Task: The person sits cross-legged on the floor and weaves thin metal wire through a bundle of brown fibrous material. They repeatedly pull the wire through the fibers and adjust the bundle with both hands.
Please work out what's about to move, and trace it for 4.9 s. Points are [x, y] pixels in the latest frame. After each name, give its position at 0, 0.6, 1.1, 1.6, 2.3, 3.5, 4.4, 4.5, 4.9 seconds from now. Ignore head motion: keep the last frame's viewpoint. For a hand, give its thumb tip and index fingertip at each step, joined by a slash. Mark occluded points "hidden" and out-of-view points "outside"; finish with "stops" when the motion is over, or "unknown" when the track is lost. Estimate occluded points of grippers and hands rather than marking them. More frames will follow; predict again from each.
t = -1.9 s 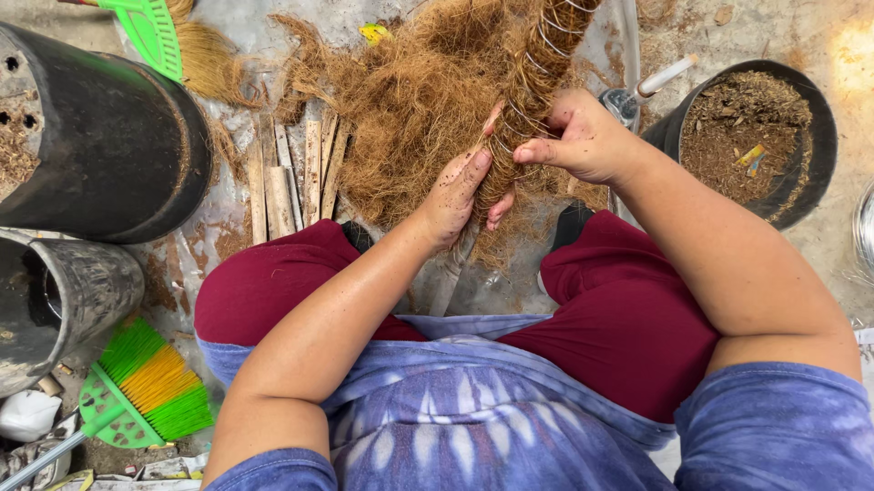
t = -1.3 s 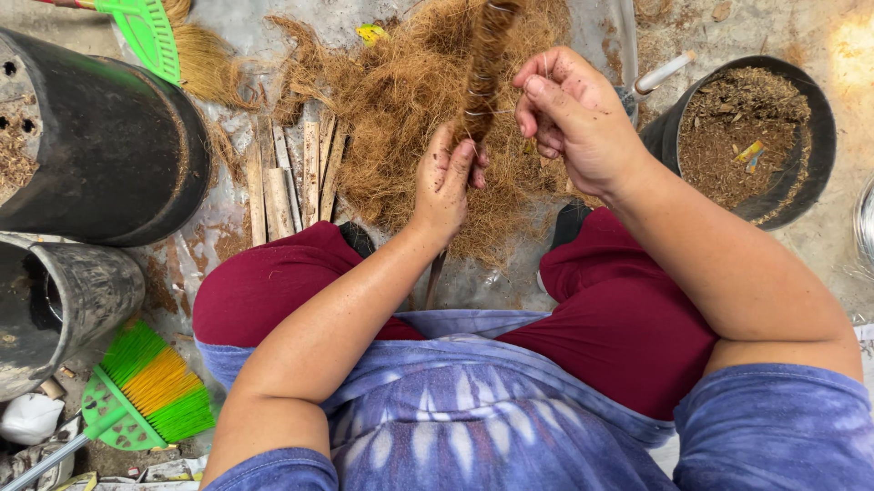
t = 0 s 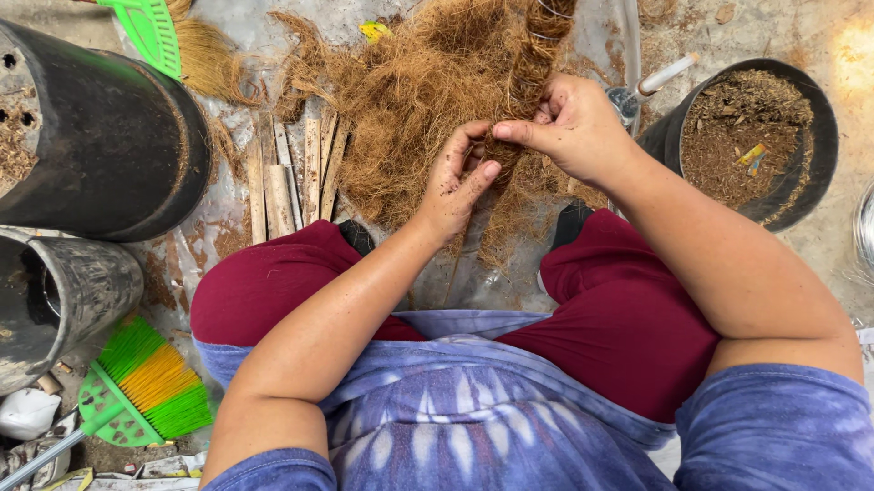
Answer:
coir-wrapped wooden pole: [519, 109] [510, 112] [510, 114] [523, 115] [519, 112] [511, 112] [480, 112] [479, 112] [520, 119]
thin metal wire: [497, 120] [491, 134] [491, 152] [497, 163] [491, 139] [493, 128] [475, 153] [475, 149] [492, 170]
left hand: [496, 163]/[494, 129] [496, 163]/[478, 152] [488, 155]/[480, 150] [486, 184]/[522, 199] [474, 150]/[474, 152] [499, 177]/[468, 127] [463, 151]/[472, 157] [469, 155]/[472, 162] [473, 157]/[496, 206]
right hand: [502, 132]/[550, 130] [494, 135]/[540, 138] [497, 174]/[553, 154] [511, 169]/[562, 157] [507, 143]/[572, 143] [497, 152]/[543, 157] [487, 184]/[510, 186] [489, 172]/[511, 182] [505, 181]/[530, 159]

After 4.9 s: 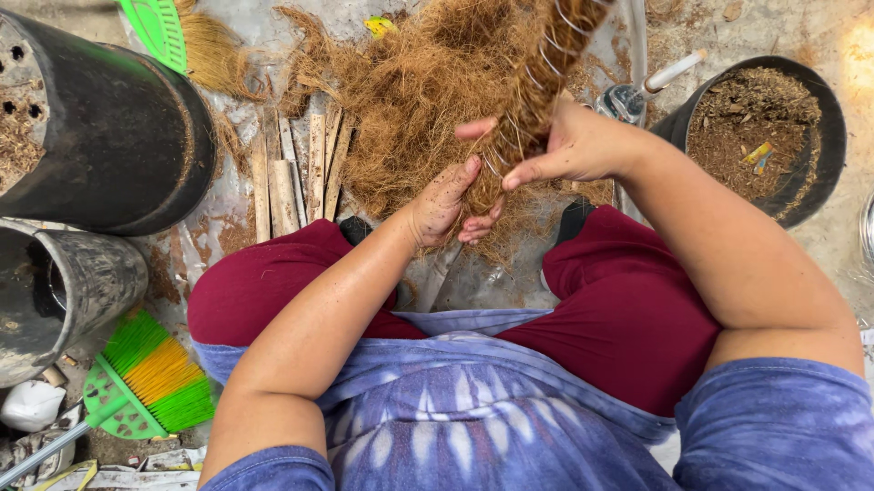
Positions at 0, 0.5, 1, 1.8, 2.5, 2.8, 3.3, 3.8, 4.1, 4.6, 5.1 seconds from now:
coir-wrapped wooden pole: [526, 116] [504, 108] [464, 106] [506, 113] [464, 106] [470, 106] [516, 116] [490, 101] [453, 101] [502, 108] [493, 108]
thin metal wire: [497, 166] [490, 127] [472, 129] [492, 162] [471, 135] [474, 130] [497, 158] [479, 121] [466, 130] [498, 153] [481, 127]
left hand: [478, 154]/[500, 203] [483, 158]/[494, 144] [449, 135]/[463, 130] [467, 143]/[498, 173] [458, 139]/[471, 136] [459, 134]/[474, 131] [471, 156]/[504, 201] [466, 145]/[480, 142] [434, 128]/[466, 138] [463, 148]/[499, 184] [456, 141]/[489, 155]
right hand: [510, 178]/[535, 156] [484, 139]/[522, 134] [493, 145]/[504, 135] [498, 184]/[497, 143] [488, 148]/[521, 157] [494, 145]/[532, 157] [511, 176]/[496, 144] [485, 130]/[494, 123] [487, 149]/[507, 150] [499, 171]/[546, 144] [475, 145]/[513, 135]

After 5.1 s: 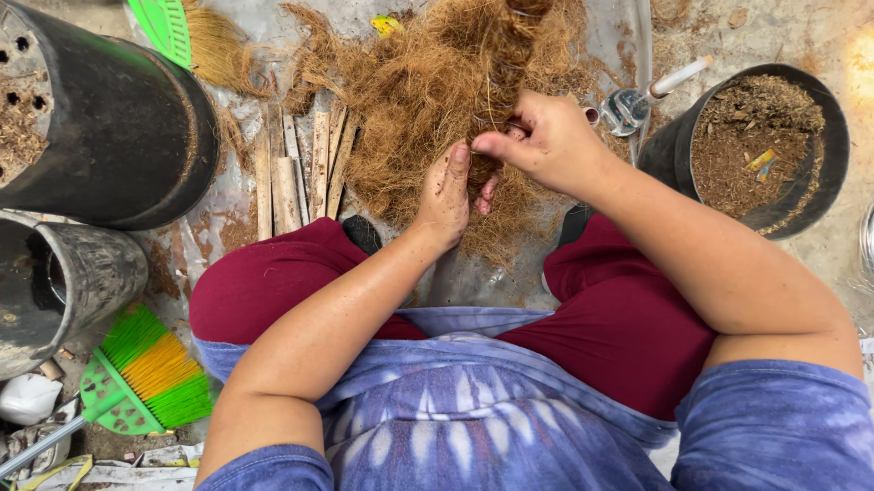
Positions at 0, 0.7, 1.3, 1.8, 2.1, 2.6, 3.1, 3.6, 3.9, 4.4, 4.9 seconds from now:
coir-wrapped wooden pole: [498, 109] [478, 106] [504, 108] [477, 104] [467, 104] [487, 106] [487, 105] [505, 106] [481, 106] [479, 103] [512, 127]
thin metal wire: [486, 128] [482, 131] [488, 157] [470, 145] [463, 155] [479, 158] [486, 168] [485, 144] [488, 122] [478, 157] [511, 171]
left hand: [461, 142]/[492, 156] [445, 125]/[487, 163] [455, 122]/[492, 174] [444, 127]/[467, 146] [432, 124]/[465, 143] [453, 115]/[492, 181] [436, 118]/[494, 203] [462, 128]/[492, 165] [450, 122]/[483, 156] [450, 113]/[489, 154] [468, 123]/[517, 174]
right hand: [480, 146]/[518, 137] [497, 147]/[515, 155] [487, 174]/[531, 144] [482, 158]/[511, 162] [474, 181]/[490, 194] [495, 171]/[510, 147] [490, 182]/[535, 164] [481, 156]/[514, 149] [500, 134]/[497, 129] [484, 167]/[506, 154] [520, 170]/[551, 190]

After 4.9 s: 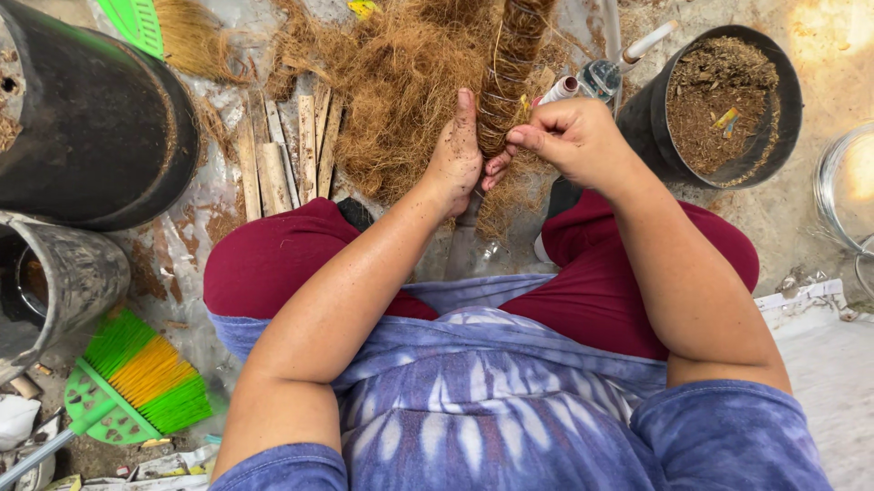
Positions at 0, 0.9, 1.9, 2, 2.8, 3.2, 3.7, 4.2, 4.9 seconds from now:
coir-wrapped wooden pole: [501, 93] [540, 100] [481, 85] [476, 85] [505, 86] [480, 90] [488, 90] [493, 91] [595, 76]
thin metal wire: [503, 136] [532, 145] [474, 134] [479, 131] [492, 124] [477, 135] [490, 126] [493, 121] [584, 114]
left hand: [459, 90]/[508, 140] [485, 111]/[545, 133] [454, 120]/[466, 111] [451, 115]/[466, 120] [474, 112]/[498, 136] [459, 108]/[479, 139] [457, 93]/[494, 150] [447, 89]/[509, 151] [435, 95]/[436, 102]
right hand: [512, 134]/[541, 153] [531, 155]/[512, 133] [494, 163]/[491, 168] [495, 146]/[493, 155] [491, 132]/[527, 122] [485, 149]/[509, 155] [499, 132]/[519, 136] [505, 126]/[507, 129] [585, 119]/[597, 121]

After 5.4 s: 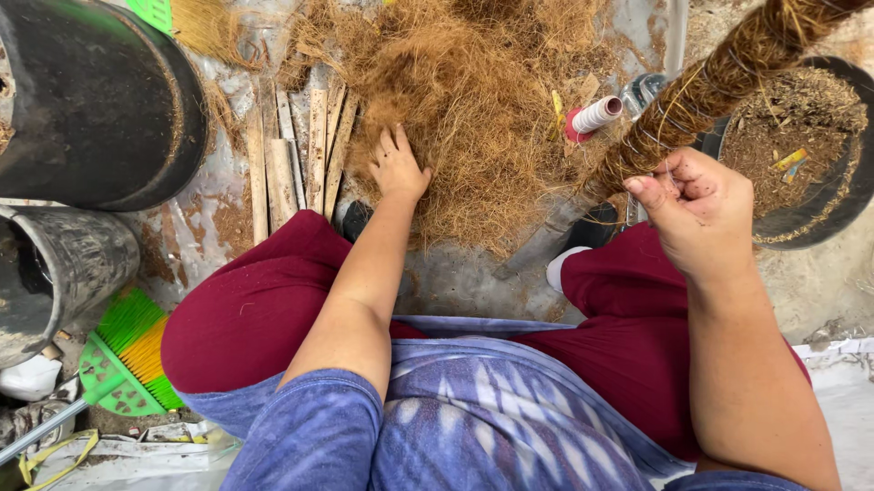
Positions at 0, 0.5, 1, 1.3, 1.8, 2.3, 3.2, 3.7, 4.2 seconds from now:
coir-wrapped wooden pole: [683, 112] [670, 116] [679, 113] [685, 118] [678, 121] [670, 117] [647, 105] stops
thin metal wire: [636, 172] [628, 172] [629, 179] [626, 188] [621, 189] [616, 188] [597, 187] stops
clump of brown coconut fiber: [426, 82] [427, 84] [474, 136] [468, 146] [498, 169] [476, 114] [422, 95] [434, 103] [459, 116]
left hand: [432, 165]/[392, 111] [428, 122]/[414, 113] [495, 185]/[492, 159] [480, 171]/[478, 147] [496, 188]/[473, 176] [462, 99]/[453, 85] [412, 33]/[407, 61] [428, 140]/[421, 129] [455, 131]/[444, 137]
right hand: [634, 182]/[653, 190] [631, 181]/[651, 186] [629, 186]/[645, 189] [628, 195]/[654, 208] [619, 197]/[648, 211] [615, 195]/[641, 207] [603, 191]/[621, 197] [604, 193]/[621, 197] [600, 196]/[625, 203]

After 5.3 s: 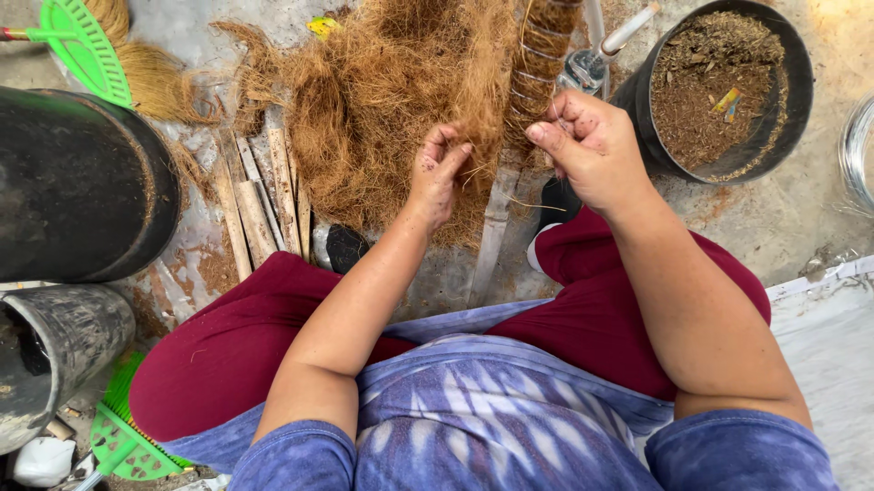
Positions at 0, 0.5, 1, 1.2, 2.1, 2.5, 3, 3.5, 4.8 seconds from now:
coir-wrapped wooden pole: [535, 79] [553, 68] [559, 65] [559, 66] [531, 69] [514, 73] [503, 73] [490, 83] [469, 81]
thin metal wire: [533, 123] [563, 81] [590, 67] [593, 62] [561, 70] [540, 79] [533, 74] [522, 54] [474, 127]
clump of brown coconut fiber: [481, 102] [491, 126] [492, 141] [497, 134] [481, 100] [474, 96] [475, 117] [471, 126] [461, 127]
left hand: [473, 141]/[463, 132] [485, 172]/[483, 132] [479, 161]/[494, 148] [493, 188]/[504, 141] [468, 139]/[477, 106] [450, 118]/[463, 95] [484, 158]/[493, 114] [487, 154]/[493, 124] [462, 132]/[460, 98]
right hand: [536, 130]/[546, 133] [561, 85]/[573, 88] [572, 73]/[585, 79] [575, 69]/[589, 75] [546, 81]/[560, 86] [529, 95]/[528, 83] [517, 95]/[526, 89] [536, 97]/[526, 75] [481, 144]/[482, 140]

